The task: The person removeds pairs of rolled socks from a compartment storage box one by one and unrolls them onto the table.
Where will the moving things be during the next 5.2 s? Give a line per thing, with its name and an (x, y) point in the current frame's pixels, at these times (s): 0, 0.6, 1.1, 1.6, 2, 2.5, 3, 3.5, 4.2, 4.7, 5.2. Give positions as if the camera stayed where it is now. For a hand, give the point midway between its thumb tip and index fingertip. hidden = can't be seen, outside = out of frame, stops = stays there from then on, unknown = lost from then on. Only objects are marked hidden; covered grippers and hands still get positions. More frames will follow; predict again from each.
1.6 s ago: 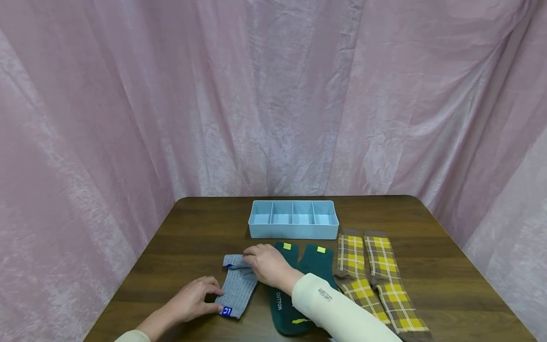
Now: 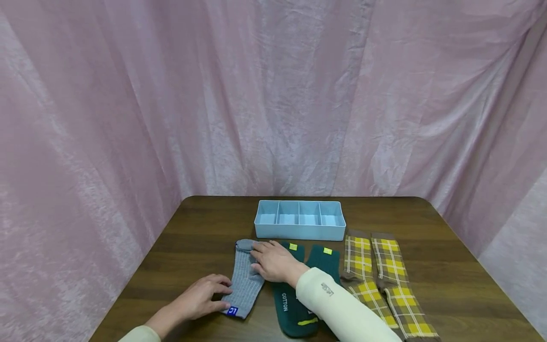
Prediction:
grey sock with blue stripe: (246, 279) (247, 278) (247, 277) (246, 277) (246, 278) (236, 278) (222, 276) (218, 274) (217, 270) (222, 272) (225, 272)
right hand: (249, 260) (249, 254) (250, 252) (248, 255) (249, 257) (251, 259) (249, 268) (243, 265) (246, 271) (248, 286) (243, 283)

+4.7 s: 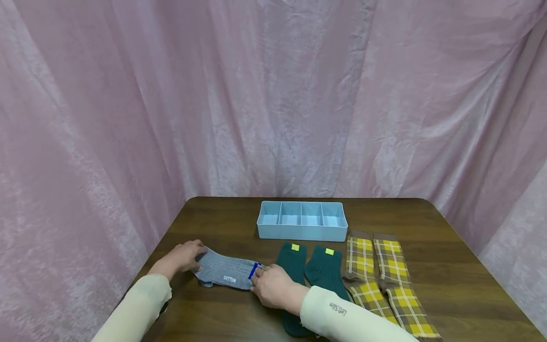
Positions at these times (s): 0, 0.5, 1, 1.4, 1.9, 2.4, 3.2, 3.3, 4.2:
grey sock with blue stripe: (225, 271) (228, 271) (232, 273) (239, 274) (243, 277) (247, 279) stops
left hand: (203, 259) (215, 251) (224, 262) (233, 259) (239, 261) (247, 268) (243, 258) (238, 258) (236, 263)
right hand: (251, 285) (245, 282) (244, 294) (247, 303) (245, 310) (248, 312) (257, 296) (261, 288) (265, 285)

